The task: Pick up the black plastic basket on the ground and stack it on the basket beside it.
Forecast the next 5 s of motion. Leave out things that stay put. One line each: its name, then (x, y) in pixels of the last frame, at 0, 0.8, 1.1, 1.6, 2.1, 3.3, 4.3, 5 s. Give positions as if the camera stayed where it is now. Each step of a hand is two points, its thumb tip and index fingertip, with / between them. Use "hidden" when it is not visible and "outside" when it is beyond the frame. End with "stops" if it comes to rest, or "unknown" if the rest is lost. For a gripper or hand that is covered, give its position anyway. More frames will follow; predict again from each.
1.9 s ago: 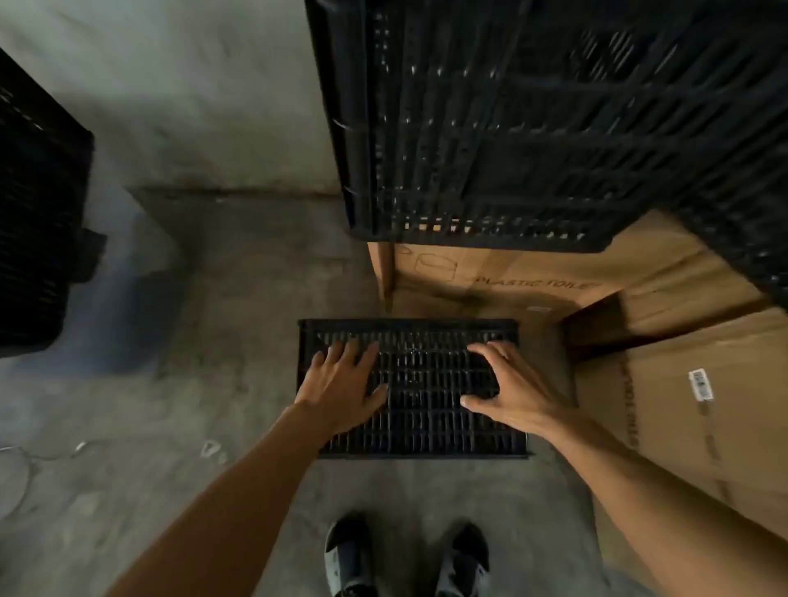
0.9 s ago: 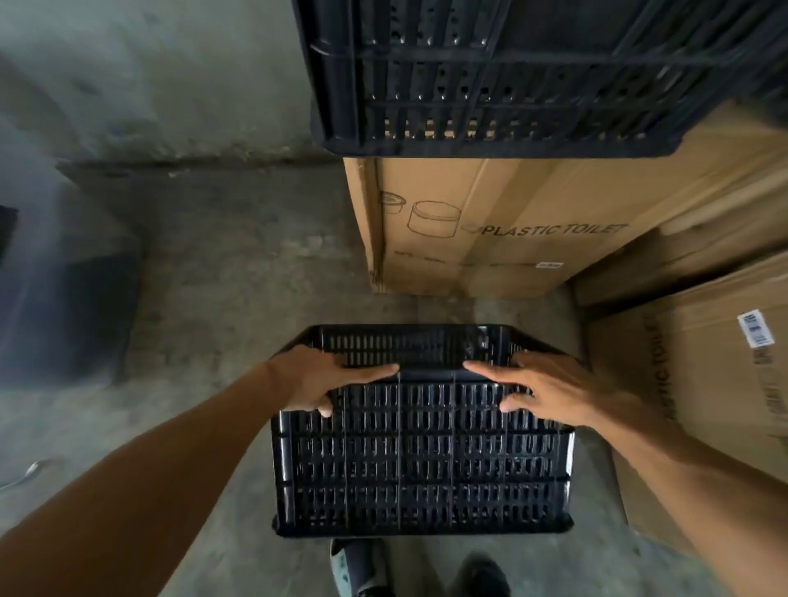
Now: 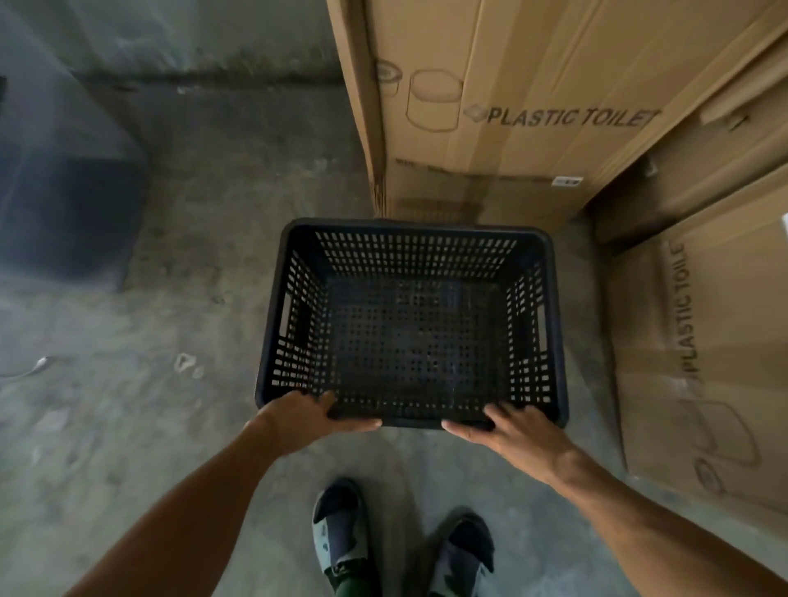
left hand: (321, 415)/(376, 427) (283, 356)/(267, 293) (278, 352)/(263, 293) (274, 370)/(253, 313) outside outside outside outside
right hand: (520, 449)/(458, 426) (538, 352)/(558, 305) (530, 341)/(553, 299) (468, 353)/(488, 303) (45, 342)/(216, 194) outside outside outside

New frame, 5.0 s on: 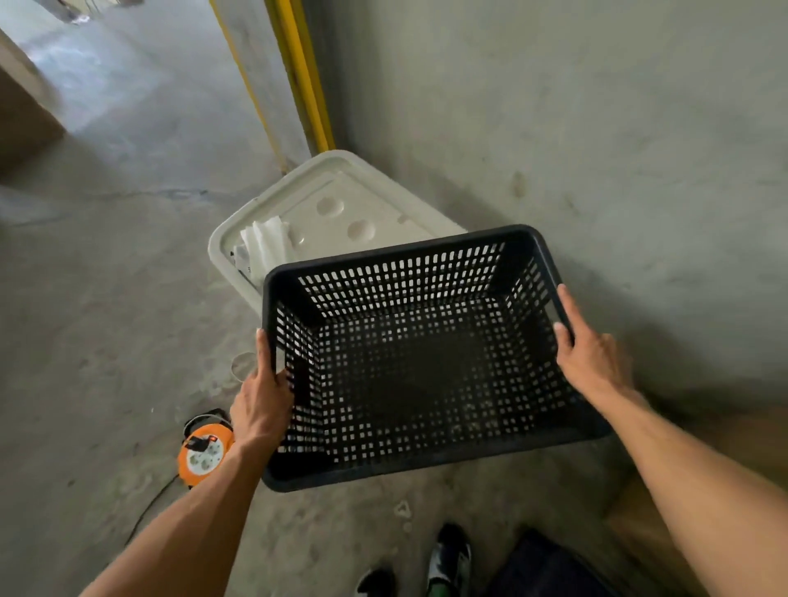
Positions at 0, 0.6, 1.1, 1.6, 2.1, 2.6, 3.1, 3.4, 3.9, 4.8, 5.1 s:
black plastic basket: (421, 363) (502, 556) outside outside outside outside outside outside outside stops
left hand: (283, 375)/(257, 327) (384, 455)/(409, 403) outside/(602, 595) outside outside outside outside outside outside outside outside
right hand: (556, 326)/(564, 285) outside outside outside outside outside outside outside outside outside outside

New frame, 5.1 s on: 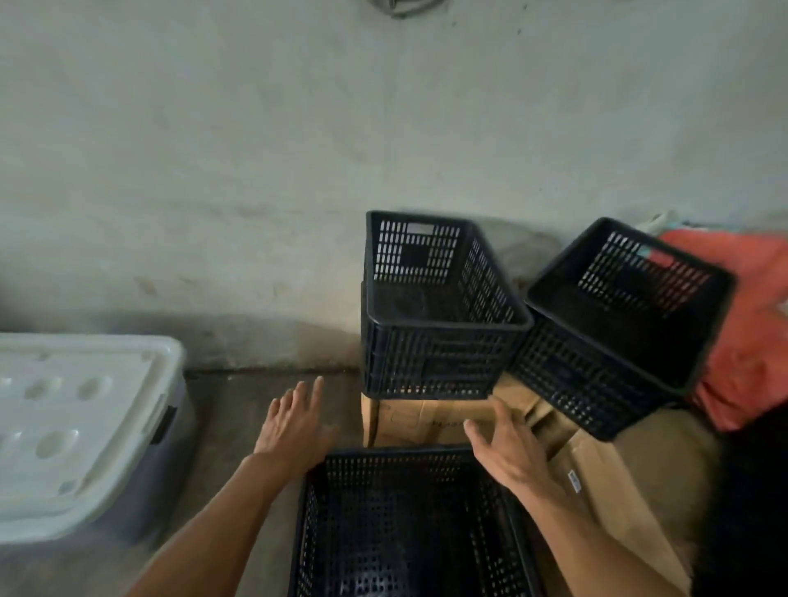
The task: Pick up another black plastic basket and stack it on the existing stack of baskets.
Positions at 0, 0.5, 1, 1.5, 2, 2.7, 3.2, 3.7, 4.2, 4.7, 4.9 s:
black plastic basket: (437, 308) (437, 308) (429, 300) (418, 329) (426, 343) (411, 334) (413, 362) (437, 457) (439, 489) (433, 502) (430, 498)
left hand: (338, 424)/(318, 371) (409, 319)/(405, 301) (419, 329)/(400, 336) (352, 308)/(357, 309) (379, 250)/(381, 217) (357, 247)/(368, 225) (330, 281)/(336, 247) (317, 394)/(318, 346) (308, 459)/(310, 408) (286, 507)/(284, 449) (281, 514)/(281, 452)
right hand: (467, 420)/(491, 395) (477, 308)/(532, 313) (468, 318)/(528, 318) (504, 338)/(543, 330) (499, 340)/(536, 327) (511, 343)/(545, 326) (524, 361)/(556, 335) (573, 447)/(597, 400) (561, 468)/(573, 423) (552, 481)/(555, 426) (547, 476)/(550, 423)

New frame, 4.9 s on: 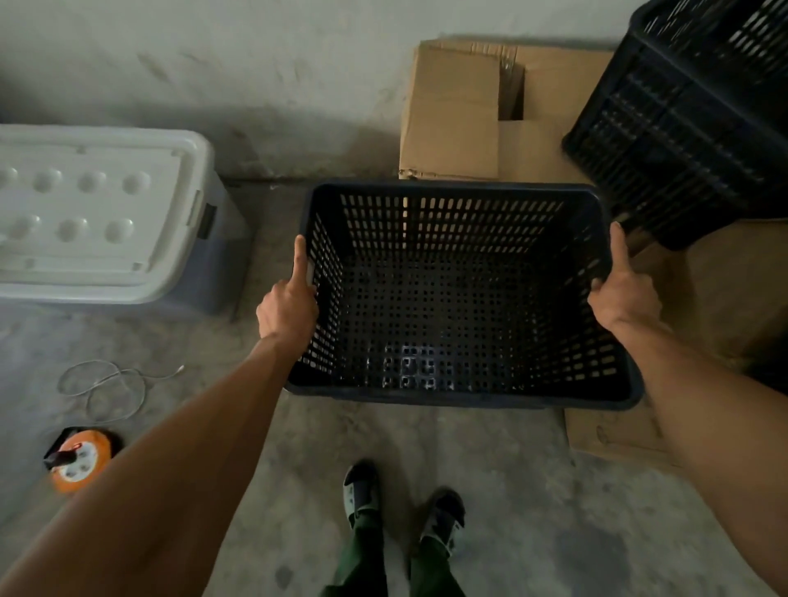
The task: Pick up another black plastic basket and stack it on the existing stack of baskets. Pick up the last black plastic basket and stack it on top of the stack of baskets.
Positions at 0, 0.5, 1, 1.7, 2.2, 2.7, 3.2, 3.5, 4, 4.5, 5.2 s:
black plastic basket: (458, 299) (443, 289) stops
left hand: (302, 295)/(295, 238) (302, 279)/(300, 224) (297, 293)/(292, 236) (331, 266)/(296, 216) (321, 278)/(285, 237) (526, 276)/(488, 216) outside outside outside/(753, 222) outside (739, 305)/(769, 222)
right hand: (595, 284)/(619, 224) (588, 288)/(621, 231) (581, 286)/(615, 231) (592, 286)/(628, 254) (586, 301)/(623, 272) outside outside outside outside outside outside

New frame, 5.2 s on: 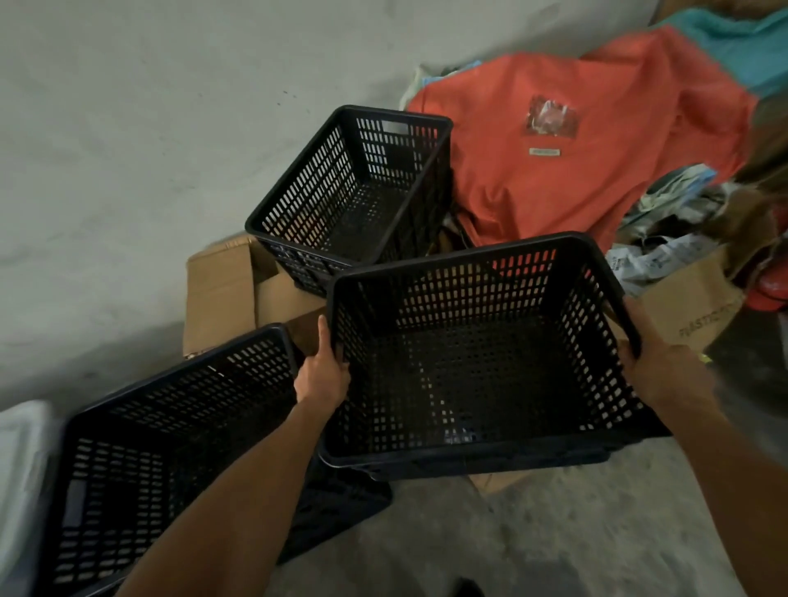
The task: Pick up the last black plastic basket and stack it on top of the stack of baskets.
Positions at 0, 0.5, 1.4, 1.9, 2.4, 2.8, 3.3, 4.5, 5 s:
black plastic basket: (480, 363) (459, 357) (323, 323) (179, 388) (165, 393) (170, 393) (175, 399) (156, 390) (156, 390)
left hand: (342, 365)/(313, 317) (325, 346)/(298, 298) (102, 321)/(67, 266) outside outside outside outside outside (189, 228)/(150, 189)
right hand: (622, 337)/(630, 296) (618, 339)/(631, 284) (448, 269)/(459, 199) (237, 327)/(238, 275) (221, 333)/(215, 284) (219, 332)/(218, 285) (201, 339)/(211, 290) (175, 330)/(225, 296) (353, 255)/(389, 223)

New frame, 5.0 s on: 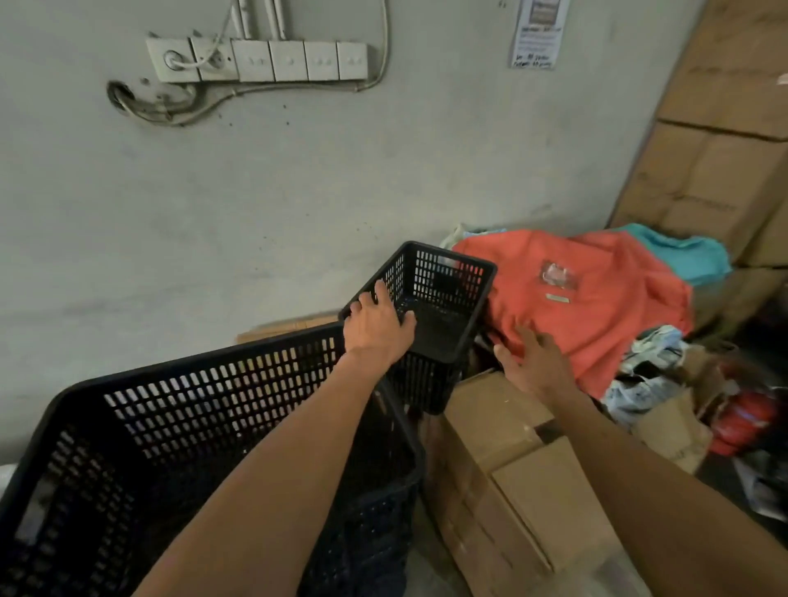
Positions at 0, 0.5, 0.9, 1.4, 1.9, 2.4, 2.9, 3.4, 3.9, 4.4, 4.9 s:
black plastic basket: (425, 318) (434, 303) (438, 311) (486, 342) (483, 348) (485, 347) (502, 317) (482, 205) (295, 257) (224, 342) (228, 373)
left hand: (411, 312)/(378, 283) (431, 337)/(390, 337) (419, 359)/(397, 365) (417, 365)/(396, 368) (406, 353)/(386, 328) (400, 352)/(386, 328) (407, 302)/(401, 269) (339, 155)/(335, 125) (59, 187)/(61, 160) outside outside
right hand: (498, 348)/(516, 330) (493, 332)/(489, 302) (470, 354)/(470, 337) (482, 384)/(492, 379) (549, 329)/(555, 303) (555, 333)/(553, 307) (593, 306)/(595, 275) (617, 167)/(626, 123) (447, 184)/(439, 137) (376, 239)/(363, 190) (395, 261)/(382, 203)

